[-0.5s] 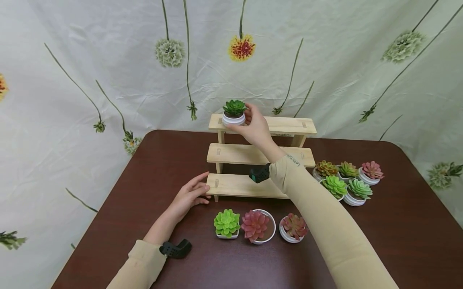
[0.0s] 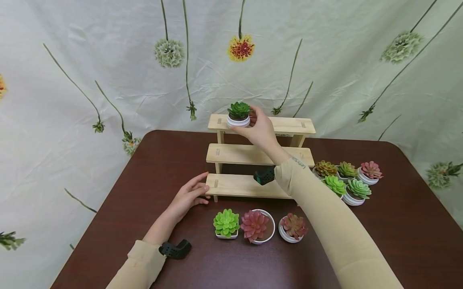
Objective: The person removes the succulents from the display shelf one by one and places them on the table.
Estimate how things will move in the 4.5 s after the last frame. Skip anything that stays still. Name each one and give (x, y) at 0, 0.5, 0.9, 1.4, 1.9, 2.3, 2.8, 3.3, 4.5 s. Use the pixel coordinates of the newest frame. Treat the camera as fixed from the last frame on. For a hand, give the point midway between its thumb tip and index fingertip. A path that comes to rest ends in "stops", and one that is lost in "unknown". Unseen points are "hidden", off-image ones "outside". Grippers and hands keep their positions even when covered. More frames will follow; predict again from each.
dark green succulent in white round pot: (239, 116) (257, 118) (278, 118) (300, 122) (330, 132) (352, 144) (377, 162) (389, 177) hidden
right hand: (231, 116) (249, 119) (269, 119) (292, 122) (319, 132) (342, 144) (368, 162) (379, 178) unknown

